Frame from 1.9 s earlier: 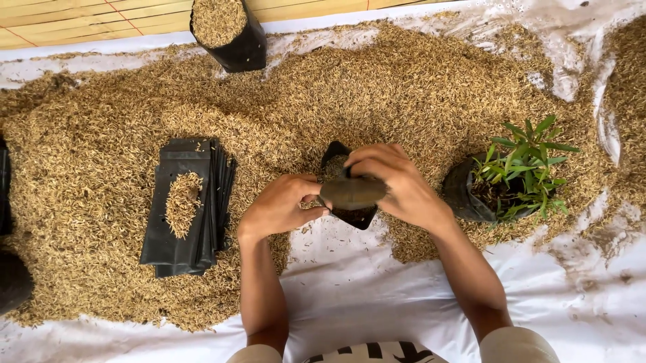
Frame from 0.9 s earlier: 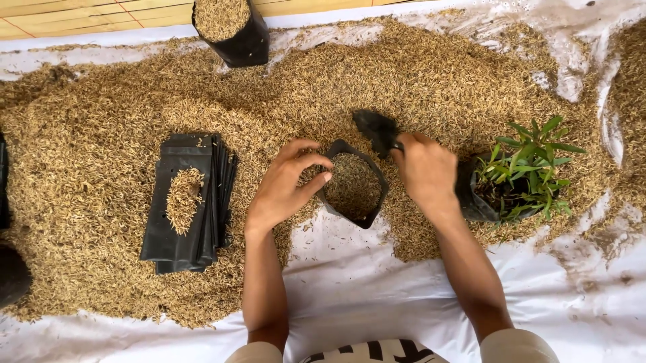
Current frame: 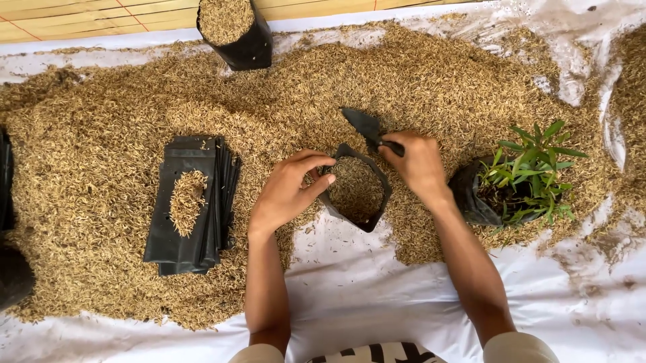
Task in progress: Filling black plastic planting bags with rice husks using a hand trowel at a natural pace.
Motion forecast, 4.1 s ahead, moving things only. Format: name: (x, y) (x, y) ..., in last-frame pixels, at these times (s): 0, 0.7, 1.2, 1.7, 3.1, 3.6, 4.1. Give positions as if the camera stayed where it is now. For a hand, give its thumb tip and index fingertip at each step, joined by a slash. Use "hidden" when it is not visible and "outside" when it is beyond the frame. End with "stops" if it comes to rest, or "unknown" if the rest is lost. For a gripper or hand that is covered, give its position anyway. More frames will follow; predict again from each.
black hand trowel: (370, 131) (404, 144) (378, 175) (407, 102) (365, 39) (348, 30) (301, 65)
right hand: (385, 153)/(380, 143) (437, 163)/(432, 152) (412, 193)/(410, 177) (437, 126)/(444, 110) (393, 41)/(377, 27) (377, 33)/(369, 28) (322, 71)/(315, 64)

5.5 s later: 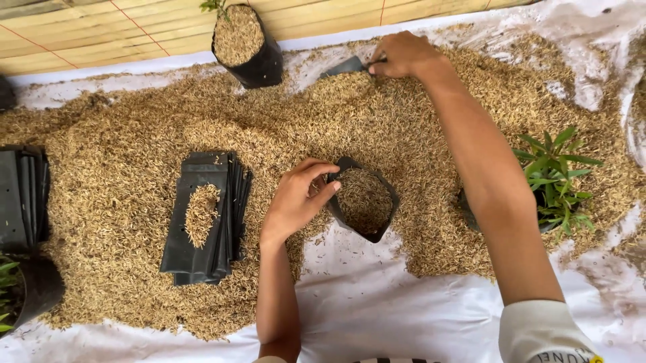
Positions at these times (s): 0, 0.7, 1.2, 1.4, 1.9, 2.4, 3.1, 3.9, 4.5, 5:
black hand trowel: (351, 68) (414, 66) (428, 75) (427, 80) (405, 159) (412, 154) (429, 139) (415, 170) (397, 183) (411, 183)
left hand: (339, 184)/(339, 168) (335, 188)/(343, 178) (333, 188)/(339, 183) (335, 189)/(337, 191) (330, 201)/(333, 199) (333, 191)/(335, 181) (348, 170)/(358, 159) (354, 165)/(366, 160) (353, 161)/(368, 158) (358, 163)/(371, 159)
right hand: (372, 75)/(373, 70) (427, 70)/(441, 78) (441, 77)/(450, 76) (446, 81)/(448, 82) (428, 146)/(424, 142) (446, 157)/(461, 153) (410, 164)/(408, 151) (402, 170)/(412, 182) (377, 186)/(379, 174) (396, 183)/(394, 169)

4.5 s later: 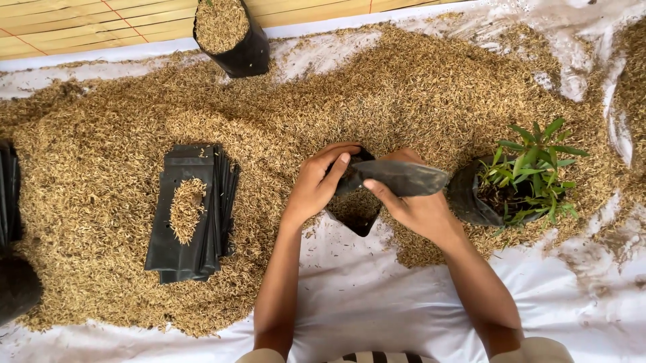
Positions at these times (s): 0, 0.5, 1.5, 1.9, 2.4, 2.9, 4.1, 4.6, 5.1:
black hand trowel: (391, 177) (405, 177) (388, 169) (372, 200) (372, 211) (387, 222) (390, 194) (467, 116) (420, 108)
left hand: (346, 155)/(360, 151) (351, 157)/(364, 153) (312, 142)/(362, 149) (300, 150)/(363, 153) (310, 146)/(362, 154) (348, 155)/(363, 161) (334, 144)/(363, 147) (342, 152)/(365, 155) (343, 154)/(362, 152)
right hand: (370, 180)/(372, 168) (389, 177)/(388, 163) (378, 170)/(381, 171) (354, 194)/(358, 193) (355, 208)/(359, 206) (375, 222)/(377, 222) (381, 199)/(377, 192) (419, 153)/(450, 114) (438, 140)/(447, 121)

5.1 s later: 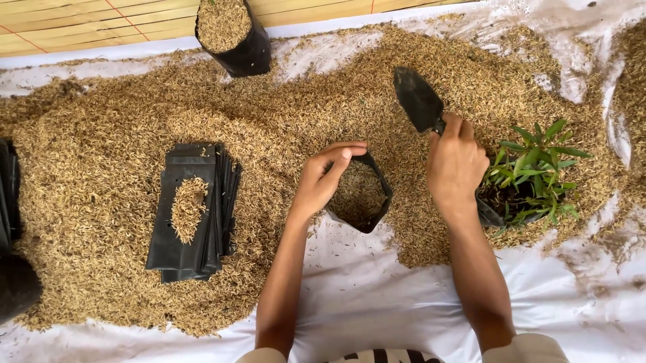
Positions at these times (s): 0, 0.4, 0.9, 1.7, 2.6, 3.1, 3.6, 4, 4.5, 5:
black hand trowel: (424, 108) (413, 138) (401, 139) (409, 134) (385, 190) (384, 179) (401, 148) (393, 142) (382, 137) (409, 145)
left hand: (347, 153)/(366, 152) (346, 152)/(364, 152) (337, 146)/(357, 142) (307, 136)/(342, 131) (325, 143)/(353, 140) (321, 140)/(353, 142) (312, 138)/(354, 141) (295, 136)/(344, 136) (286, 135)/(335, 133) (298, 136)/(337, 133)
right hand: (441, 140)/(450, 121) (430, 159)/(432, 147) (410, 156)/(413, 149) (424, 155)/(418, 147) (405, 211)/(403, 195) (419, 202)/(420, 188) (421, 162)/(425, 157) (413, 156)/(411, 149) (399, 154)/(395, 147) (437, 159)/(434, 146)

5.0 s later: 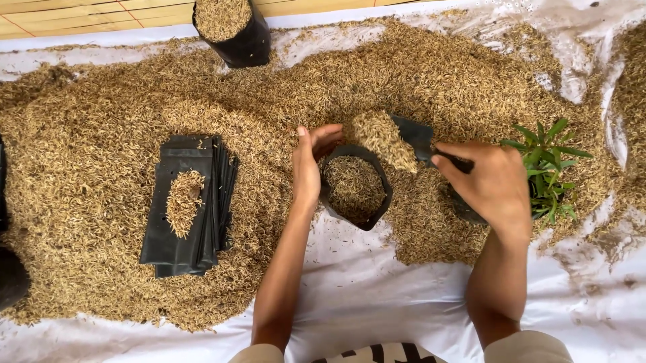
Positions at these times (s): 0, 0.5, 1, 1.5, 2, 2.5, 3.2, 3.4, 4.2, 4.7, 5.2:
black hand trowel: (412, 141) (392, 181) (379, 185) (422, 134) (391, 125) (393, 126) (398, 125) (403, 125) (389, 126) (418, 126) (408, 161)
open black plastic planting bag: (355, 187) (354, 187) (356, 188) (356, 187) (353, 178) (356, 182) (350, 170) (353, 160) (354, 169) stops
left hand: (299, 130)/(338, 128) (313, 134)/(352, 136) (314, 134)/(353, 139) (351, 156)/(357, 150) (336, 135)/(348, 132) (315, 140)/(336, 123) (363, 203)/(313, 147) (367, 199)/(313, 140) (344, 148)/(314, 115) (338, 172)/(322, 144) (322, 172)/(321, 143)
right hand: (440, 156)/(437, 143) (422, 195)/(417, 179) (398, 199)/(404, 191) (443, 149)/(451, 140) (407, 145)/(412, 132) (412, 145)/(414, 132) (416, 146)/(419, 134) (421, 144)/(424, 131) (402, 146)/(400, 137) (441, 143)/(438, 135) (437, 178)/(436, 160)

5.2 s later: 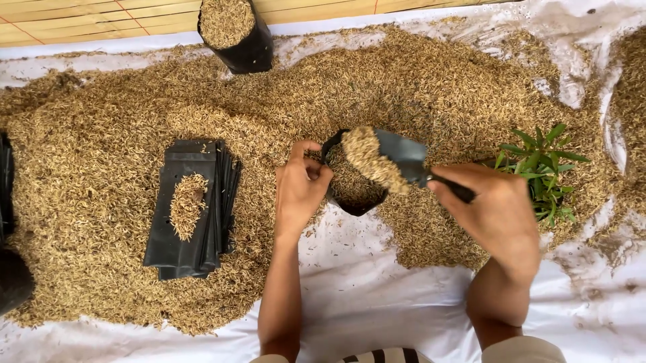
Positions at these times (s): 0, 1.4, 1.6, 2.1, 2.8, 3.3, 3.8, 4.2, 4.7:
black hand trowel: (406, 164) (411, 112) (421, 119) (426, 135) (420, 145) (409, 153) (419, 148) (429, 153) (422, 152)
left hand: (322, 175)/(320, 148) (324, 166)/(335, 146) (324, 164)/(334, 145) (328, 157)/(338, 143) (334, 156)/(340, 138) (327, 161)/(314, 132) (320, 165)/(313, 137) (325, 163)/(331, 150) (332, 161)/(343, 144)
right hand: (434, 182)/(432, 164) (414, 131)/(409, 131) (407, 133)/(405, 137) (401, 139)/(393, 143) (407, 144)/(415, 166) (385, 151)/(392, 174) (399, 150)/(399, 149) (413, 143)/(418, 163) (409, 144)/(407, 150)

